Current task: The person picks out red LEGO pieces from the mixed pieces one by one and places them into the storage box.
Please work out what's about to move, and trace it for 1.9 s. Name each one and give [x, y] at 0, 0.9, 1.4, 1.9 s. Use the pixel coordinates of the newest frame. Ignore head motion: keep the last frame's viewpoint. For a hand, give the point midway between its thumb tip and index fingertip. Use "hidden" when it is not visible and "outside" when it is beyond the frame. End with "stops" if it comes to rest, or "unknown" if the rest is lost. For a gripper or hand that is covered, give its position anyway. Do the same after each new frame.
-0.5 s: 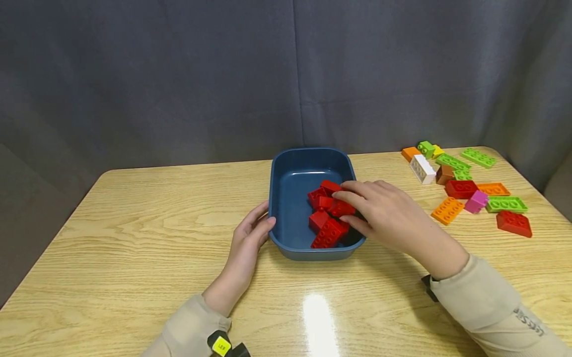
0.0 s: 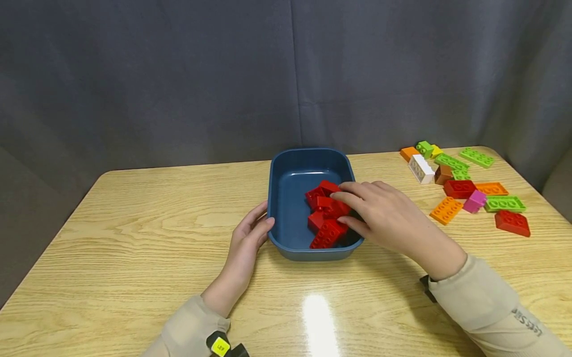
right hand: [334, 209] [351, 195] [374, 184] unknown

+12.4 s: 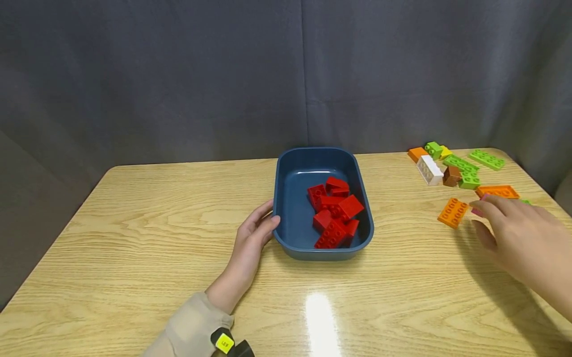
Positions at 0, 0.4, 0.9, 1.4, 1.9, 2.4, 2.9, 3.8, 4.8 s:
red LEGO brick: [524, 227] [524, 227] [521, 224] [522, 226] [523, 225] [524, 225] [513, 218] [450, 204] hidden
right hand: [465, 212] [487, 217] [508, 219] [509, 217] [502, 213] [504, 213] [497, 212] [438, 202] unknown

